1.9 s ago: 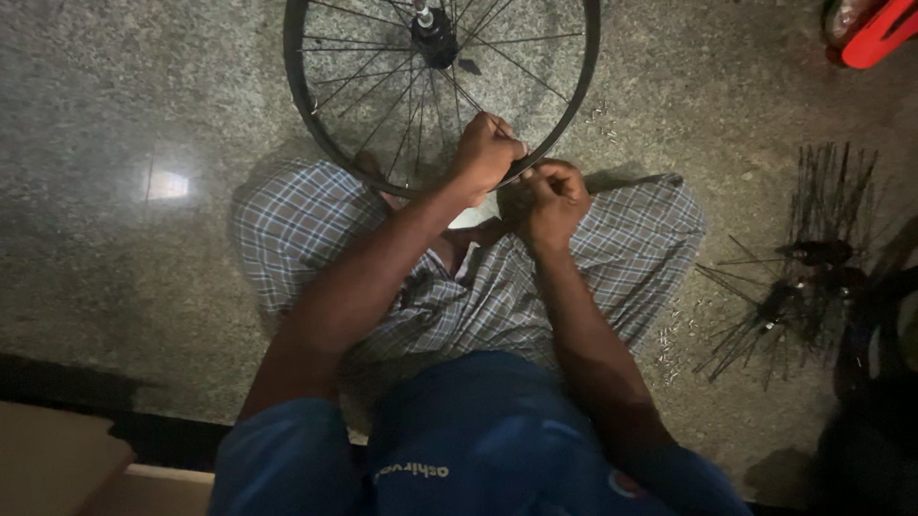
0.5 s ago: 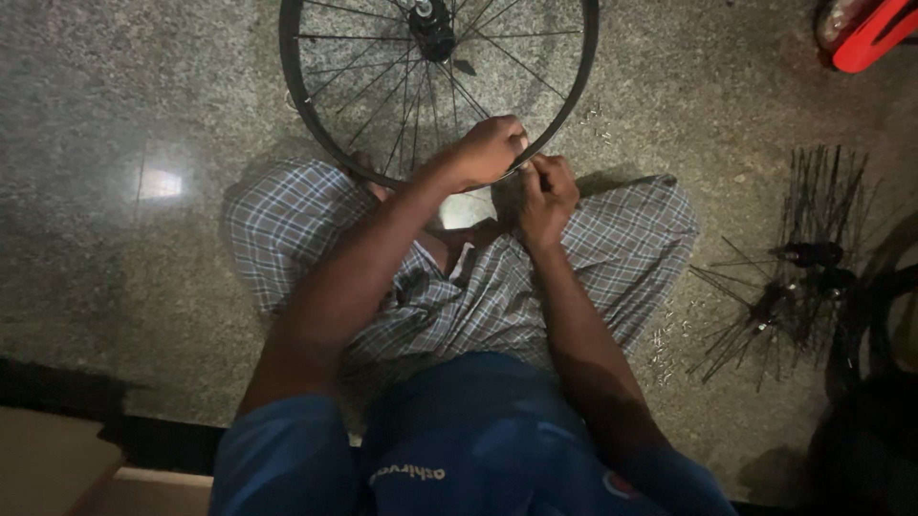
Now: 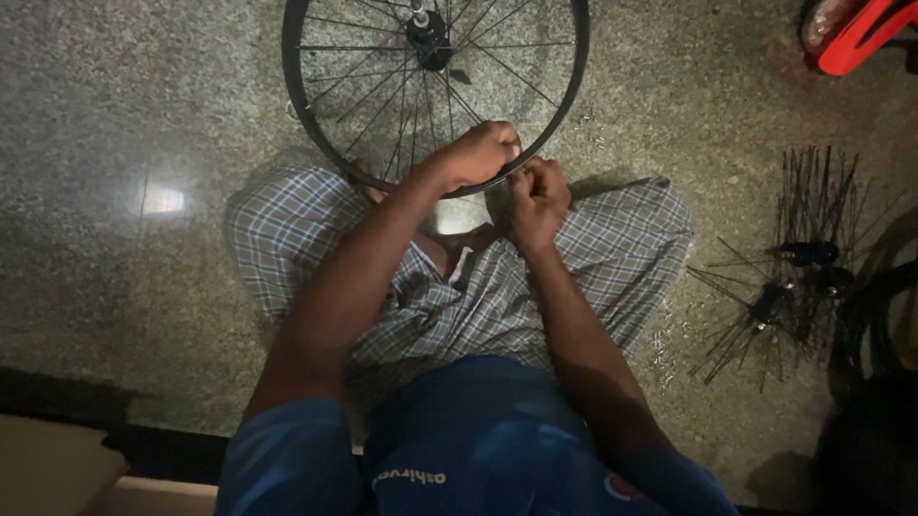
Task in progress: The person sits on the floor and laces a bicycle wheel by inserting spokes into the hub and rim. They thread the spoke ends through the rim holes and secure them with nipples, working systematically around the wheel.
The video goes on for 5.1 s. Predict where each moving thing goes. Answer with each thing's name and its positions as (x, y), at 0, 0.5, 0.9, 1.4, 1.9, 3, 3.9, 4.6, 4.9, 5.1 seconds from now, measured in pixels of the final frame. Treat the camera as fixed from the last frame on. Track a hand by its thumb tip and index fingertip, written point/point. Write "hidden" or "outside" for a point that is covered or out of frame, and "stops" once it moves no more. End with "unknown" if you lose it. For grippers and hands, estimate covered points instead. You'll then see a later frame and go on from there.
black spoked bicycle wheel: (435, 44) (434, 40) (435, 40) (438, 37) (437, 41) (443, 28) (452, 24) (523, 5) outside outside
left hand: (517, 148)/(514, 155) (519, 144)/(511, 153) (523, 140)/(509, 149) (513, 146)/(507, 157) (519, 143)/(503, 154) (521, 145)/(504, 152) (528, 158)/(520, 160) (585, 151)/(585, 132) outside outside
right hand: (518, 171)/(524, 166) (518, 173)/(525, 167) (521, 172)/(526, 169) (519, 173)/(527, 167) (519, 173)/(526, 166) (522, 116)/(523, 111) (446, 64)/(415, 49) (489, 33)/(485, 37) outside outside

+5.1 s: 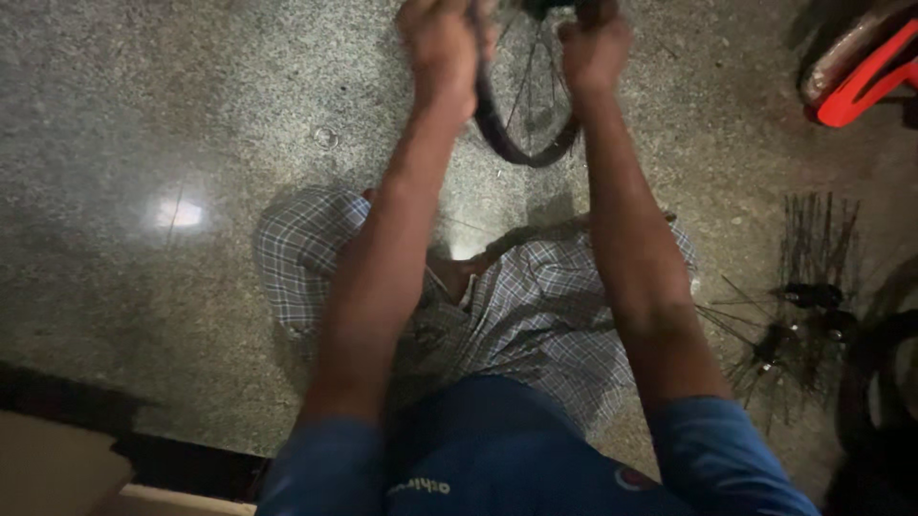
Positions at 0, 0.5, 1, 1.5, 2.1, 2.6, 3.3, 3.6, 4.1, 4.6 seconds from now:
black spoked bicycle wheel: (534, 22) (476, 53) (474, 78) (468, 65) (443, 59) (448, 56) (448, 59) (446, 61) (444, 51) (435, 51)
left hand: outside (366, 121)/(377, 117) (420, 175)/(396, 164) (464, 209)/(440, 194) (486, 191)/(481, 182) (485, 177)/(481, 168) (434, 83)/(422, 71) (428, 9)/(428, 7) (441, 115)/(438, 108) (455, 95)/(452, 101)
right hand: (569, 26)/(581, 13) (535, 105)/(539, 80) (572, 172)/(576, 172) (575, 160)/(572, 150) (495, 198)/(493, 187) (546, 191)/(551, 191) (497, 48)/(476, 66) (492, 46)/(487, 59) (556, 145)/(549, 148) (500, 74)/(486, 79)

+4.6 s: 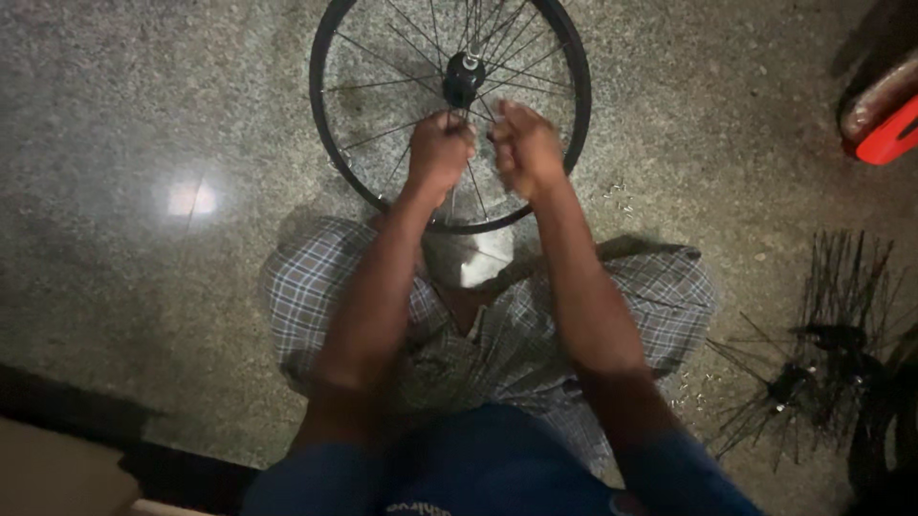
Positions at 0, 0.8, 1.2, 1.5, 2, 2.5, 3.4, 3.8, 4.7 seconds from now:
left hand: (472, 128)/(470, 134) (469, 131)/(454, 133) (465, 146)/(446, 147) (475, 147)/(463, 156) (480, 146)/(465, 153) (482, 192)/(475, 191) (503, 199)/(495, 187) (513, 187)/(504, 185) (516, 190)/(509, 181)
right hand: (517, 109)/(503, 113) (566, 79)/(565, 90) (547, 208)/(547, 201) (492, 205)/(491, 200) (507, 192)/(494, 189) (477, 233)/(476, 224) (565, 216)/(562, 209) (541, 225)/(540, 215) (523, 224)/(527, 224)

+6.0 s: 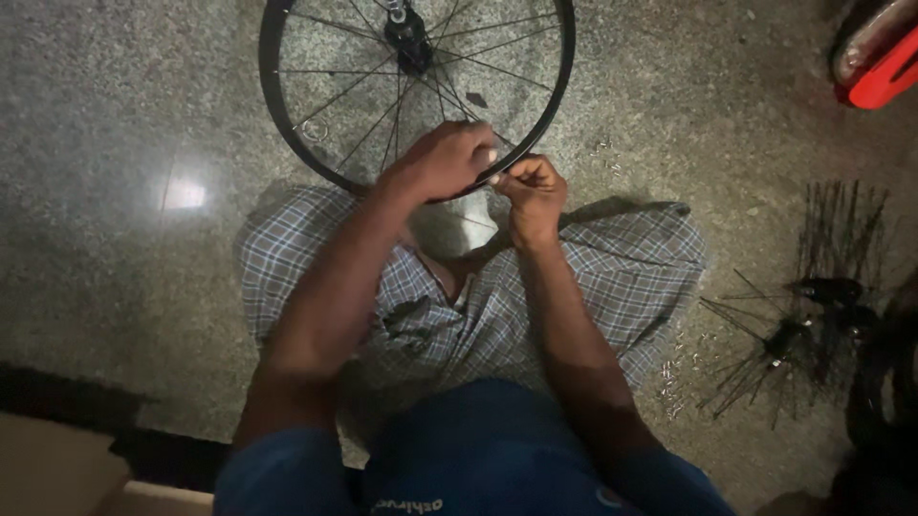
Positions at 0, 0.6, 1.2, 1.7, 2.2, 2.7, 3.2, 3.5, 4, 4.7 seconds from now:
black spoked bicycle wheel: (416, 53) (418, 50) (418, 44) (420, 47) (422, 45) (416, 46) (405, 37) (402, 40) (403, 33) (423, 27)
left hand: (488, 155)/(484, 147) (503, 158)/(500, 161) (507, 150)/(496, 156) (502, 159)/(496, 160) (508, 156)/(498, 157) (501, 132)/(489, 137) (471, 130)/(466, 116) (486, 132)/(476, 123) (486, 149)/(482, 138) (499, 141)/(499, 150)
right hand: (496, 178)/(512, 176) (510, 175)/(520, 175) (509, 177)/(517, 173) (506, 178)/(513, 175) (511, 176)/(517, 173) (515, 173)/(518, 170) (501, 165)/(504, 154) (492, 165)/(493, 169) (584, 155)/(596, 140) (571, 163)/(581, 144)

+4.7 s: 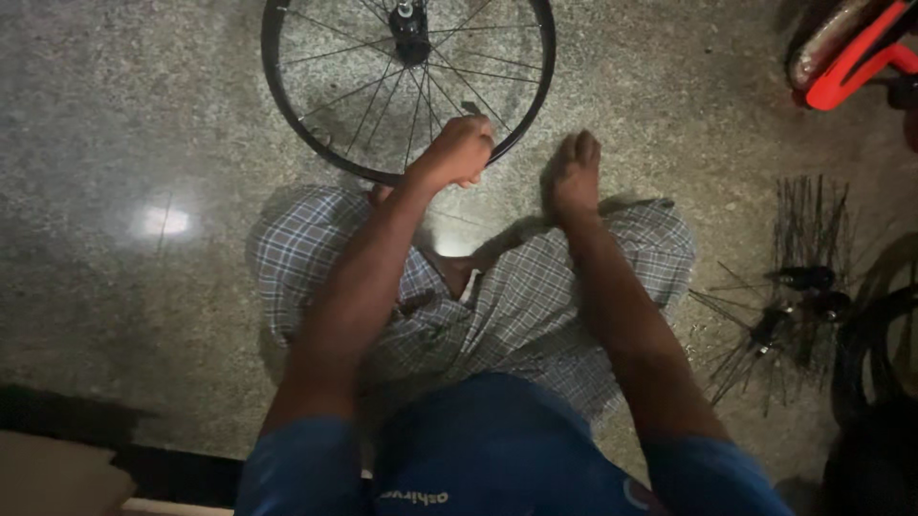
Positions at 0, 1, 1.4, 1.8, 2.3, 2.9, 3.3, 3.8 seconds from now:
black spoked bicycle wheel: (409, 40) (394, 39) stops
left hand: (484, 144)/(484, 153) (480, 138)/(478, 143) (477, 142)/(479, 146) (471, 128)/(474, 139) (475, 128)/(474, 141) (476, 130)/(474, 141) (477, 129)/(476, 139) (485, 134)/(471, 149)
right hand: (553, 166)/(561, 147) (608, 143)/(610, 137) (550, 159)/(551, 150) (507, 162)/(502, 158) (495, 157)/(497, 152) (489, 151)/(497, 145) (484, 155)/(486, 154) (480, 160)/(488, 158)

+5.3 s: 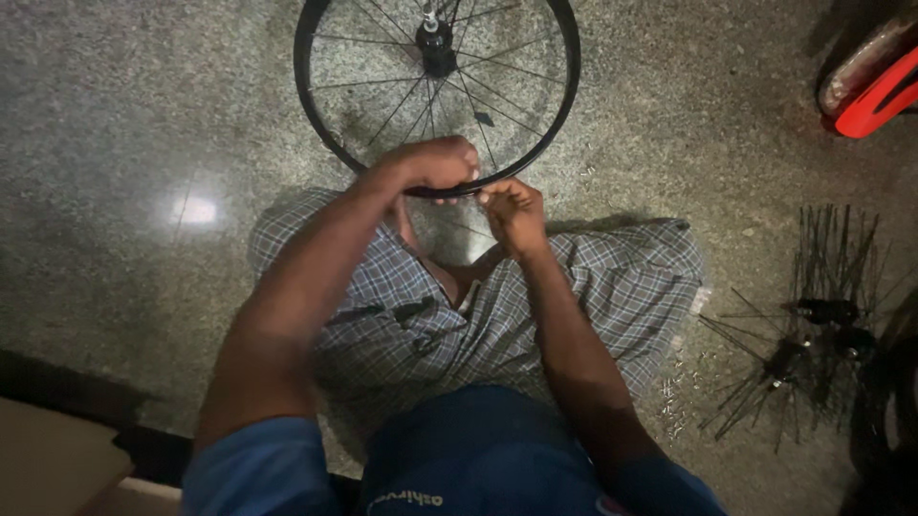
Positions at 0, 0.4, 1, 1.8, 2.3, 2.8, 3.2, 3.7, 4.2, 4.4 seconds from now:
black spoked bicycle wheel: (438, 54) (432, 59) (432, 61) (426, 55) (430, 62) (425, 69) stops
left hand: (478, 171)/(468, 186) (457, 184)/(450, 189) (437, 147)/(431, 148) (455, 100)/(455, 108) (459, 99)/(456, 107) (468, 102)/(467, 107) (465, 109)/(470, 116) (462, 87)/(462, 80) (469, 79)/(467, 76) (463, 94)/(460, 100)
right hand: (484, 196)/(487, 196) (472, 209)/(468, 205) (512, 149)/(508, 148) (461, 28)/(460, 33) (535, 87)/(529, 101) (471, 204)/(467, 204) (521, 206)/(512, 199) (514, 205)/(508, 196) (509, 202)/(502, 195) (515, 198)/(509, 190)

